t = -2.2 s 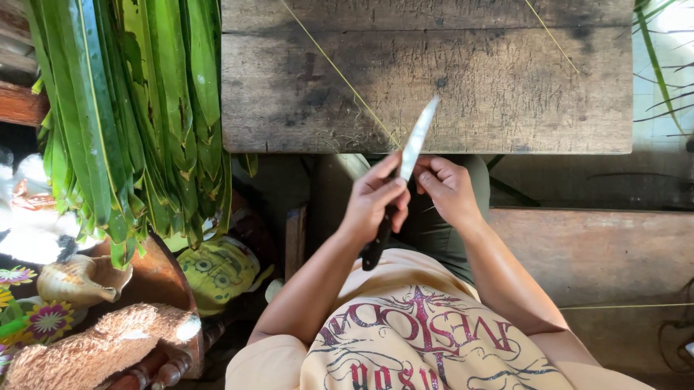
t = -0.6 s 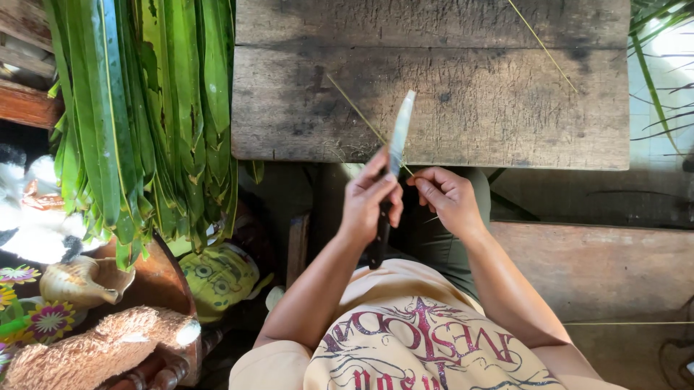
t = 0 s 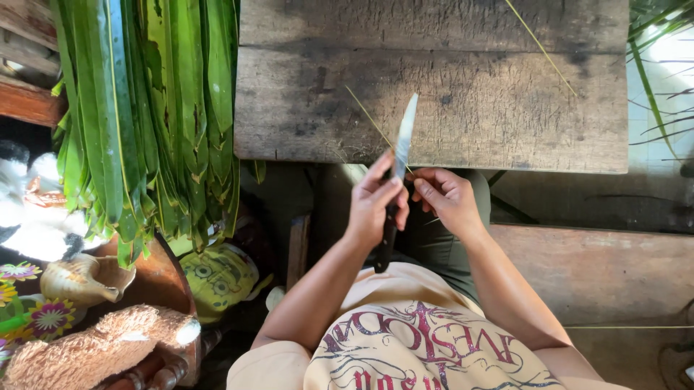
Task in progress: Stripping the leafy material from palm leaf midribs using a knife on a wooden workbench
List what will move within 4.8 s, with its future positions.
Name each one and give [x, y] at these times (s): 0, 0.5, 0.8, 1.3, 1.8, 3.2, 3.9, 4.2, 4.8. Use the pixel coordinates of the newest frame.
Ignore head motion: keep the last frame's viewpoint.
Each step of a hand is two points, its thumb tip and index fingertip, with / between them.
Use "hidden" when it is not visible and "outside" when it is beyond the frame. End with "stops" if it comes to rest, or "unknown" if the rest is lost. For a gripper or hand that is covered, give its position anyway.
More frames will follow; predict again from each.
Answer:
black-handled kitchen knife: [397, 181] [405, 188] [392, 173] [398, 184] [372, 165] [379, 175] [414, 203] [410, 202] [391, 180]
thin yellow-green palm midrib: [412, 173] [417, 172] [409, 171] [411, 172] [409, 176] [417, 179] [429, 182] [425, 181] [418, 183]
left hand: [398, 180]/[393, 148] [407, 187]/[402, 155] [393, 175]/[385, 142] [400, 185]/[394, 153] [373, 167]/[363, 136] [381, 178]/[373, 145] [416, 208]/[413, 169] [410, 205]/[406, 167] [390, 184]/[384, 151]

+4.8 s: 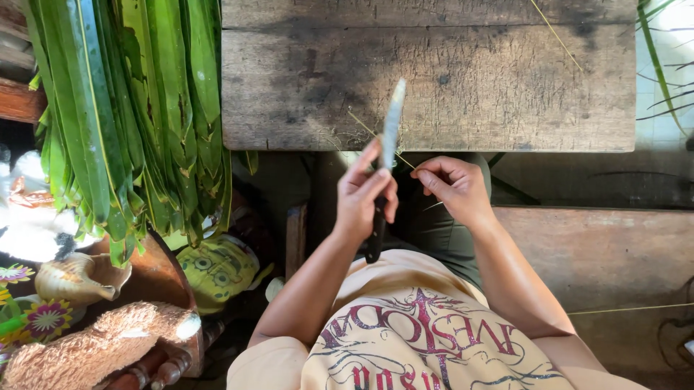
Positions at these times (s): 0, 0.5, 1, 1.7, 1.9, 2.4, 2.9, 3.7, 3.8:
black-handled kitchen knife: [386, 168] [410, 190] [387, 176] [387, 175] [399, 181] [359, 156] [389, 175] [373, 165] [371, 163]
left hand: [386, 172]/[378, 137] [412, 192]/[408, 151] [389, 177]/[383, 142] [389, 176]/[382, 143] [400, 182]/[395, 148] [362, 158]/[352, 125] [391, 179]/[387, 143] [374, 171]/[366, 137] [373, 169]/[364, 134]

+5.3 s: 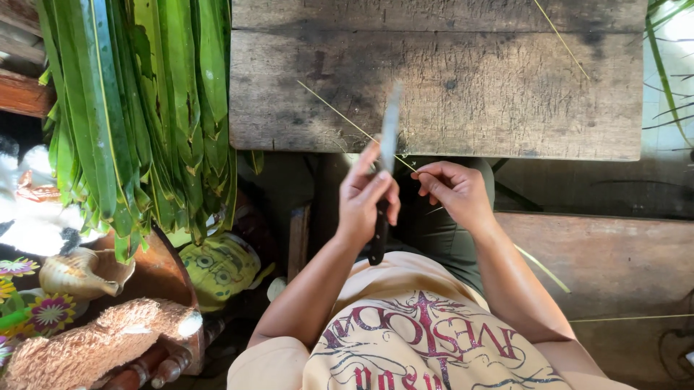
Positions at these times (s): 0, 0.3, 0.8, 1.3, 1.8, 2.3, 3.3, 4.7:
black-handled kitchen knife: [386, 171] [398, 179] [370, 163] [400, 181] [405, 187] [362, 157] [390, 176] [373, 163]
left hand: [387, 175]/[379, 138] [399, 184]/[397, 148] [373, 167]/[357, 131] [400, 186]/[399, 148] [407, 190]/[405, 156] [363, 161]/[354, 135] [392, 179]/[385, 145] [376, 167]/[369, 137]

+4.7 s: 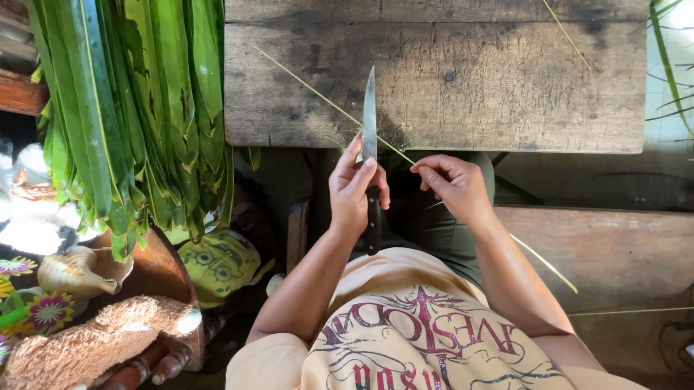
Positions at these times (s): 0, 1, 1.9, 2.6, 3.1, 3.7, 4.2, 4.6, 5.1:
black-handled kitchen knife: [370, 158] [390, 175] [404, 189] [402, 186] [406, 191] [361, 167] [388, 203] [383, 204] [393, 221]
thin yellow-green palm midrib: [412, 163] [411, 157] [403, 155] [400, 155] [383, 146] [391, 162] [382, 167] [382, 170] [385, 177]
left hand: [373, 162]/[366, 131] [394, 175]/[388, 134] [408, 187]/[407, 147] [405, 183]/[402, 144] [411, 189]/[407, 148] [365, 165]/[356, 132] [392, 203]/[391, 161] [387, 204]/[385, 163] [398, 220]/[397, 179]
right hand: [422, 168]/[415, 167] [420, 163]/[413, 162] [419, 167]/[411, 163] [418, 168]/[410, 166] [421, 172]/[413, 167] [417, 176]/[409, 175] [417, 190]/[407, 187] [415, 196]/[405, 193] [416, 202]/[406, 196]

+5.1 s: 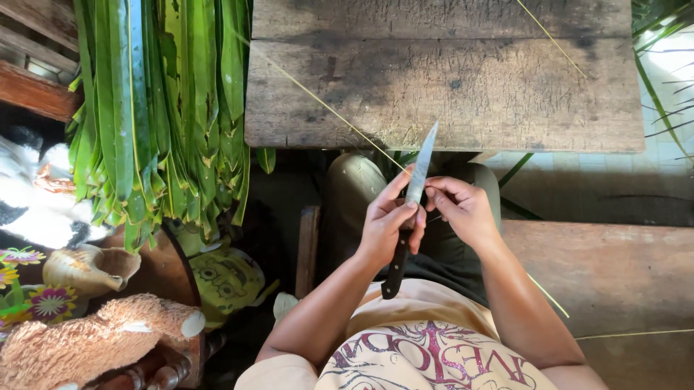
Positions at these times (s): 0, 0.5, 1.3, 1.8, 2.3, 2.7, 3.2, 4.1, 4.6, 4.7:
black-handled kitchen knife: [411, 206] [409, 218] [412, 209] [402, 208] [410, 218] [393, 208] [417, 221] [383, 199] [393, 204] [399, 211]
thin yellow-green palm midrib: [401, 168] [405, 181] [428, 191] [428, 194] [428, 193] [425, 191] [416, 182] [424, 191] [406, 180] [410, 182]
left hand: [416, 205]/[414, 164] [414, 215]/[412, 177] [417, 207]/[414, 168] [406, 206]/[400, 165] [413, 215]/[405, 176] [398, 205]/[388, 167] [421, 217]/[417, 176] [385, 196]/[368, 159] [397, 203]/[386, 164] [404, 209]/[395, 168]
right hand: [432, 192]/[422, 186] [430, 204]/[422, 199] [431, 194]/[425, 189] [429, 198]/[425, 193] [429, 199]/[424, 194] [436, 200]/[432, 196] stops

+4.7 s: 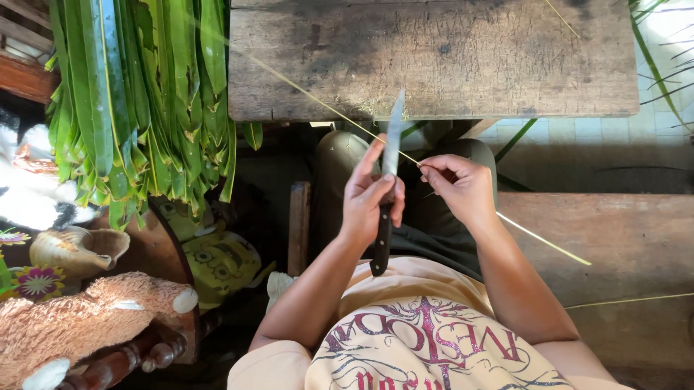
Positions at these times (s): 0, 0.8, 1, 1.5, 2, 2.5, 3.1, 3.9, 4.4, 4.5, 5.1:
black-handled kitchen knife: [388, 180] [404, 194] [393, 184] [405, 195] [377, 176] [396, 187] [385, 179] [392, 183] [371, 173] [383, 181] [395, 190]
thin yellow-green palm midrib: [399, 152] [388, 147] [393, 151] [390, 147] [400, 158] [388, 149] [374, 142] [368, 139] [377, 150] [362, 137] [356, 133]
left hand: [393, 178]/[383, 136] [407, 188]/[403, 147] [397, 180]/[392, 145] [410, 190]/[407, 150] [380, 170]/[368, 134] [400, 182]/[391, 142] [390, 176]/[381, 141] [393, 180]/[388, 141] [372, 170]/[361, 135] [386, 178]/[375, 139] [399, 187]/[395, 147]

